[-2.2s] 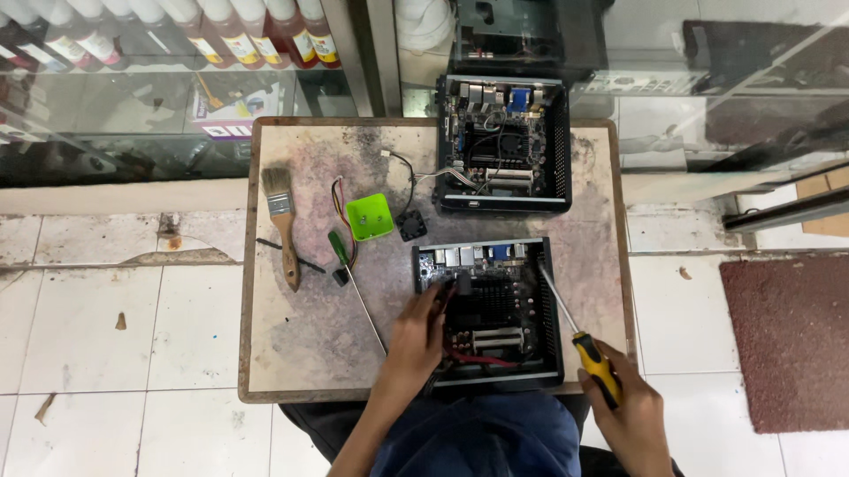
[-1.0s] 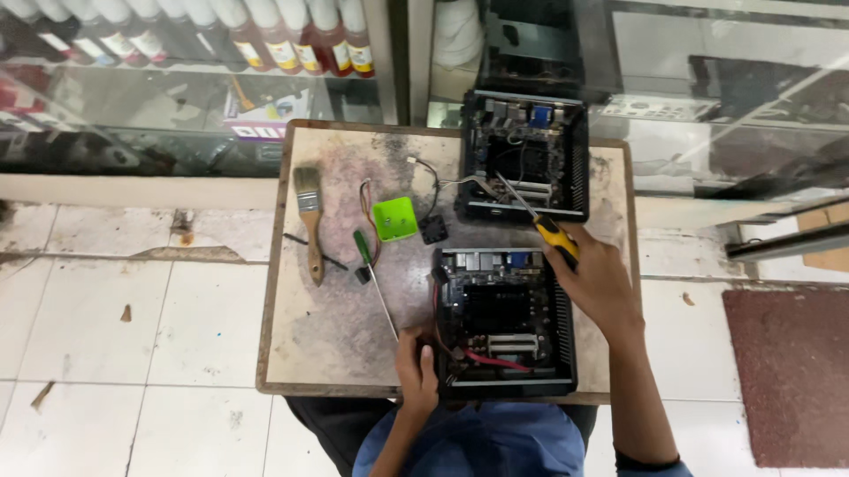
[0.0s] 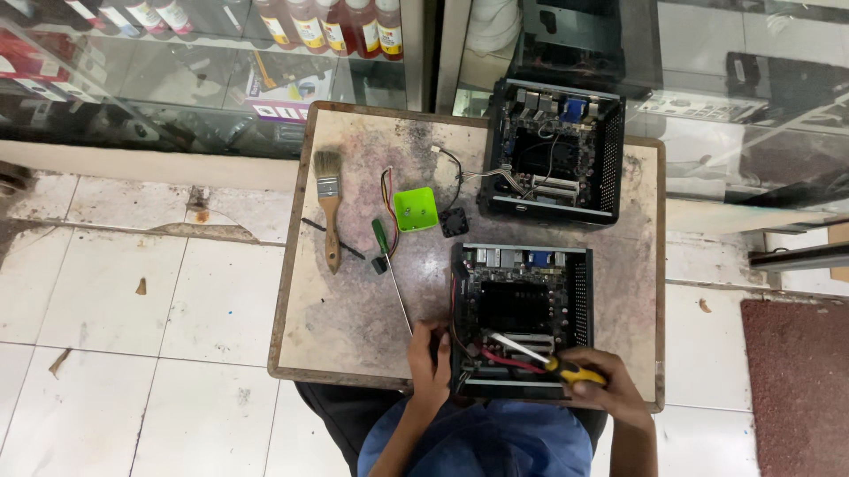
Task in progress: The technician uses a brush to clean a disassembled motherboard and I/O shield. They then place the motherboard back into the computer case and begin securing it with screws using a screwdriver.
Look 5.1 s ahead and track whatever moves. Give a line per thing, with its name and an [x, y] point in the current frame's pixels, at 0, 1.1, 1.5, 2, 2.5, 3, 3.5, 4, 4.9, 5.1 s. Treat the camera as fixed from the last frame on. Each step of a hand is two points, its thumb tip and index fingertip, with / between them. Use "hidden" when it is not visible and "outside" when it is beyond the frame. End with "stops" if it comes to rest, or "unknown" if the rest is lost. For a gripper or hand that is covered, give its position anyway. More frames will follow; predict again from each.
yellow and black screwdriver: [553, 364] [617, 319] [615, 308] [611, 292] stops
left hand: [444, 342]/[452, 337] [497, 385]/[453, 309] [497, 335]/[482, 294] [509, 339]/[531, 290] [515, 343]/[536, 296] [532, 327]/[535, 281] [511, 291]/[507, 265] [526, 384]/[517, 324] [499, 395]/[444, 343] [498, 395]/[441, 344]
right hand: [573, 392]/[561, 368] [578, 351]/[622, 340] [611, 329]/[629, 319] [607, 306]/[618, 290] [590, 308]/[591, 289] [597, 294]/[597, 279] [546, 282]/[545, 264] [541, 345]/[538, 307] [501, 340]/[505, 300] [506, 342]/[507, 302]

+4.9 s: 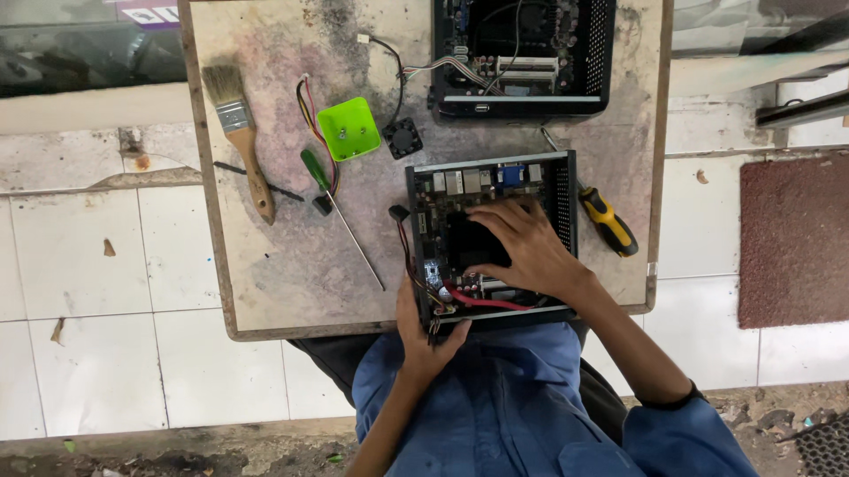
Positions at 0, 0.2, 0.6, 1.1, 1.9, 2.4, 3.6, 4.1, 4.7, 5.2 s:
silver I/O shield plate: hidden hidden [472, 155] [472, 155] [472, 155] [472, 155] [474, 147] [419, 79] [489, 62] [489, 62]
left hand: [472, 327]/[405, 282] [472, 326]/[403, 283] [476, 327]/[409, 283] [477, 326]/[418, 278] [476, 324]/[420, 276] [474, 324]/[419, 280] [471, 325]/[419, 275] [469, 326]/[420, 278] [469, 325]/[418, 280] [487, 337]/[420, 275]
right hand: [468, 272]/[467, 226] [472, 274]/[468, 230] [471, 276]/[470, 234] [473, 272]/[474, 225] [472, 273]/[469, 226] [483, 263]/[482, 211] [484, 145]/[474, 143] [442, 70]/[429, 63] [501, 197]/[488, 193] [479, 285]/[471, 219]

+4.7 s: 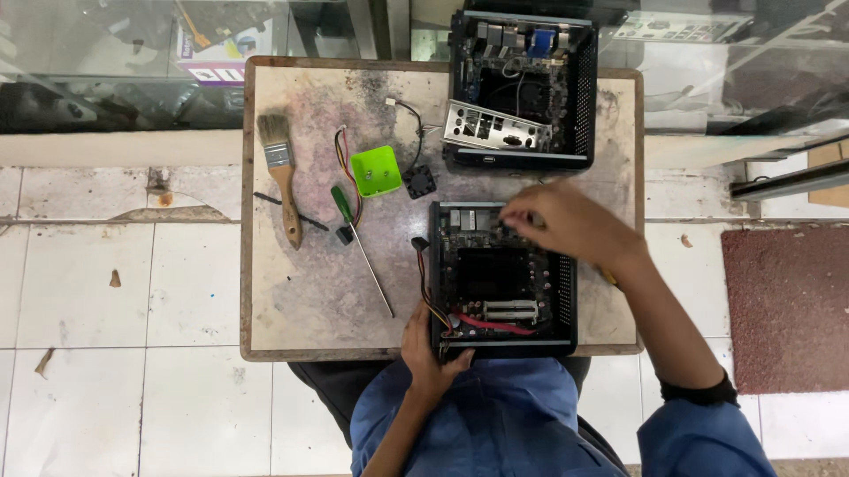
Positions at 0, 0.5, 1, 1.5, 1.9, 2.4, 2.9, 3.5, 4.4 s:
motherboard with red cable: [495, 274] [498, 274] [501, 271] [511, 279] [529, 290] [508, 319] [517, 296] [532, 219] [501, 254]
left hand: [475, 355]/[429, 311] [491, 369]/[430, 307] [490, 369]/[430, 309] [492, 370]/[430, 309] [493, 366]/[434, 308] [434, 335]/[433, 311] [461, 346]/[427, 313] [485, 360]/[430, 311] [457, 338]/[433, 306]
right hand: [508, 232]/[496, 230] [485, 316]/[479, 255] [491, 303]/[484, 251] [504, 303]/[489, 259] [527, 295]/[502, 262] [498, 356]/[494, 307] [512, 331]/[515, 276] [519, 250]/[522, 194] [487, 286]/[482, 239]

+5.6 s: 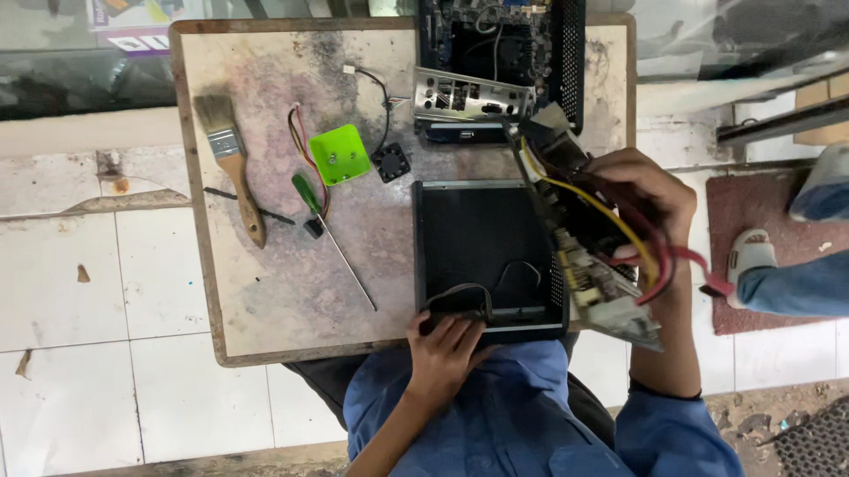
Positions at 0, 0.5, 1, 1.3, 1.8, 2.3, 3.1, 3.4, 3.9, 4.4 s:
open black computer case: [490, 262] [447, 273] [469, 292] stops
motherboard with red cable: [584, 232] [447, 283] [456, 302] [494, 326] stops
silver I/O shield plate: [474, 98] [474, 98] [474, 98] [474, 98] [474, 98] [359, 15] [305, 48] stops
black computer case with motherboard and port panel: [500, 64] [500, 64] [500, 64] [500, 64] [506, 51] [499, 55] [540, 90] [543, 135] [491, 184] [459, 169]
left hand: [500, 348]/[486, 329] [427, 363]/[411, 353] [394, 371]/[347, 340] [386, 357]/[339, 334] [384, 184]/[362, 162] [275, 45]/[283, 65] [277, 99]/[250, 85] [319, 114]/[279, 77] [398, 262]/[377, 227] [404, 239]/[381, 219]
right hand: [625, 260]/[598, 188] [447, 308]/[458, 248] [441, 308]/[451, 256] [540, 192]/[541, 174] [551, 112]/[573, 93] [563, 105]/[563, 101] [599, 166]/[597, 163] [591, 202]/[600, 201] [585, 215]/[580, 220] [588, 256]/[585, 237]

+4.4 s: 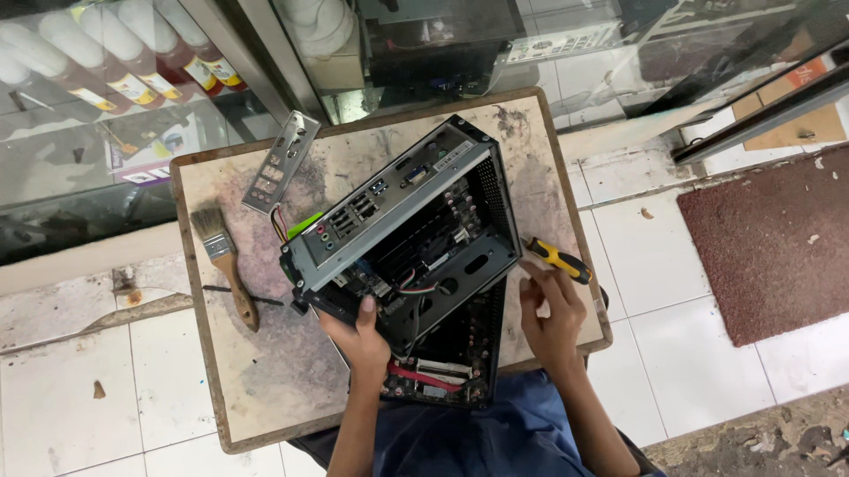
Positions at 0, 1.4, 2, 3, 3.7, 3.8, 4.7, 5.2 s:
yellow and black screwdriver: [537, 248] [537, 248] [537, 248] [537, 248] [537, 248] [536, 251] [549, 235] [422, 359]
black computer case with motherboard and port panel: [405, 232] [388, 219] [385, 204] [389, 219] [384, 222] [386, 222] [405, 241] [414, 232]
left hand: [369, 298]/[349, 284] [326, 304]/[304, 280] [330, 283]/[337, 280] [326, 296]/[328, 265] [311, 277]/[296, 252] [319, 275]/[295, 255] [350, 282]/[283, 241] [298, 276]/[291, 221]
right hand: [529, 286]/[522, 269] [427, 363]/[389, 324] [336, 309]/[292, 258] [405, 286]/[378, 265] [520, 235]/[518, 208] [543, 274]/[552, 236] [521, 253]/[528, 233] [438, 390]/[425, 402]

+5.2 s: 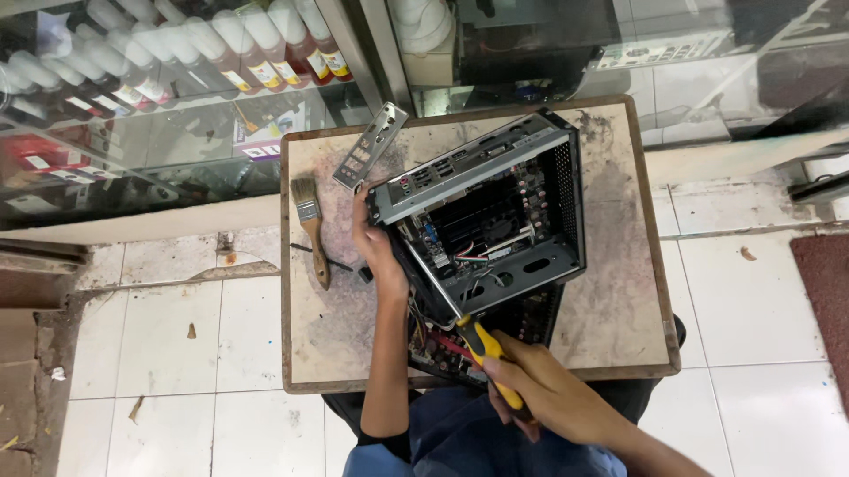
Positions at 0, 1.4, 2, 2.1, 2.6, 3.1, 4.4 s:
yellow and black screwdriver: [471, 331] [467, 271] [466, 227] [450, 224] [438, 233] [712, 319] [698, 242]
black computer case with motherboard and port panel: [480, 217] [483, 213] [472, 209] [473, 207] [484, 207] [478, 219] [565, 236]
left hand: [373, 238]/[374, 194] [382, 240]/[386, 207] [368, 222]/[378, 200] [370, 220]/[379, 198] [385, 216]/[387, 196] [407, 267]/[386, 224] [536, 419]/[562, 323]
right hand: [482, 363]/[467, 376] [463, 279]/[465, 310] [461, 249]/[444, 220] [454, 258]/[450, 242] [477, 265]/[468, 286] [672, 351]/[679, 338] [649, 310]/[651, 267]

